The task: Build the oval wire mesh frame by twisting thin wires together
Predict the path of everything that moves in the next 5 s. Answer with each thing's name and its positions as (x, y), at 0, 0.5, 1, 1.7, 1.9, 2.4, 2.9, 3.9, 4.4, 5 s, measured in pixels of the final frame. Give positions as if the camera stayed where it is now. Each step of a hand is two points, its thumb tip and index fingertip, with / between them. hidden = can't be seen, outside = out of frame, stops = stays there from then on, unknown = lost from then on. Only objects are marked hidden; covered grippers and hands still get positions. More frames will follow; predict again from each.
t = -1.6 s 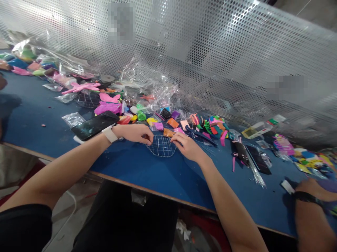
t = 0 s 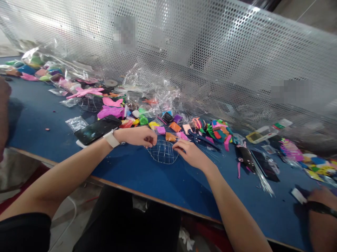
oval wire mesh frame: (164, 152) (163, 152) (163, 153) (162, 153) (163, 153) (162, 153) (162, 153) (162, 152) (162, 146) (167, 134)
left hand: (151, 145)/(152, 147) (150, 146)/(152, 147) (148, 145)/(150, 147) (149, 146)/(150, 147) (150, 147)/(149, 147) (151, 147)/(150, 146) (151, 147)/(149, 146) (149, 148)/(146, 144) (151, 141)/(149, 139) (157, 127)/(152, 124)
right hand: (175, 148)/(171, 150) (176, 150)/(173, 151) (177, 154)/(175, 154) (175, 157)/(177, 156) (175, 157)/(177, 157) (175, 158)/(176, 156) (174, 157)/(176, 156) (174, 155)/(176, 153) (174, 149)/(176, 148) (178, 140)/(179, 139)

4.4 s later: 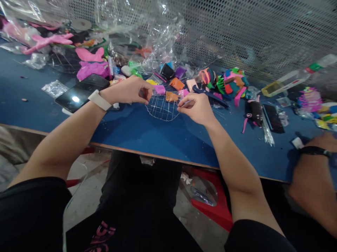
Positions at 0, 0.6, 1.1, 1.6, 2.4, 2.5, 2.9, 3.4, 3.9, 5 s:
oval wire mesh frame: (163, 107) (167, 92) (173, 69) (163, 83) (161, 89) (162, 90) (163, 93) (162, 99) (161, 102) (162, 105)
left hand: (149, 103)/(146, 101) (154, 83)/(148, 80) (175, 99)/(170, 94) (176, 105)/(173, 101) (179, 107)/(170, 110) (179, 104)/(166, 110) (162, 85)/(148, 98) (157, 93)/(162, 92) (164, 96)/(163, 100) (163, 96)/(162, 100)
right hand: (176, 109)/(179, 108) (182, 98)/(182, 96) (188, 90)/(191, 89) (170, 99)/(174, 99) (171, 98)/(174, 98) (172, 98)/(175, 98) (174, 97)/(177, 97) (171, 101)/(175, 101) (170, 105)/(174, 104) (168, 113)/(170, 107)

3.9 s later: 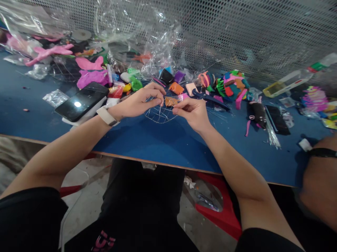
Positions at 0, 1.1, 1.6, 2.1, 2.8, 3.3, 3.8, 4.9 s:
oval wire mesh frame: (161, 109) (161, 111) (160, 109) (168, 89) (182, 82) (176, 85) (167, 90) (159, 101)
left hand: (163, 102)/(162, 106) (162, 102)/(161, 106) (159, 94)/(162, 95) (171, 105)/(159, 119) (175, 110)/(173, 106) (171, 115)/(169, 118) (170, 115)/(178, 103) (167, 110)/(175, 102)
right hand: (169, 111)/(174, 109) (168, 119)/(170, 113) (167, 115)/(171, 111) (178, 101)/(182, 101) (181, 105)/(183, 107) (179, 104)/(181, 107) (174, 105)/(178, 108) (170, 107)/(174, 108)

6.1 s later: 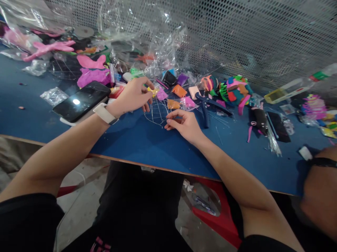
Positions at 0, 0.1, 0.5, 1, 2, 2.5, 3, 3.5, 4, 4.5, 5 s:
oval wire mesh frame: (157, 108) (158, 110) (160, 115) (159, 116) (158, 116) (159, 117) (161, 115) (161, 116) stops
left hand: (152, 96)/(155, 91) (153, 96)/(157, 92) (149, 100)/(161, 103) (146, 110)/(145, 111) (144, 106)/(143, 109) (145, 109)/(141, 111) (144, 111)/(141, 112) (145, 108)/(144, 111) (144, 113)/(143, 115) (144, 113)/(143, 116) (143, 114)/(141, 117)
right hand: (164, 120)/(167, 119) (167, 119)/(169, 118) (172, 117)/(174, 116) (172, 118)/(174, 117) (170, 120)/(174, 122) (174, 121)/(174, 122) (176, 120)/(175, 121) (176, 120)/(175, 121) (177, 120)/(176, 120) (175, 119)/(176, 120) (173, 117)/(176, 119)

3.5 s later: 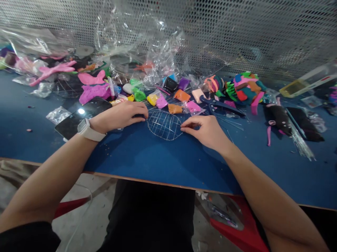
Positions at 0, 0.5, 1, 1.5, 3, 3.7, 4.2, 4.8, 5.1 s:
left hand: (147, 119)/(146, 121) (146, 124)/(146, 126) (146, 125)/(145, 127) stops

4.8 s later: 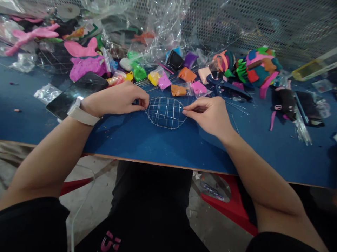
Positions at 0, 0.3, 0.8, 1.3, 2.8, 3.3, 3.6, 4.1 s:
right hand: (181, 110)/(183, 112) (180, 109)/(184, 110) (182, 106)/(185, 103) (186, 105)/(189, 106) (186, 112)/(184, 110) (185, 113)/(184, 114) (183, 117)/(183, 106) (178, 116)/(181, 99)

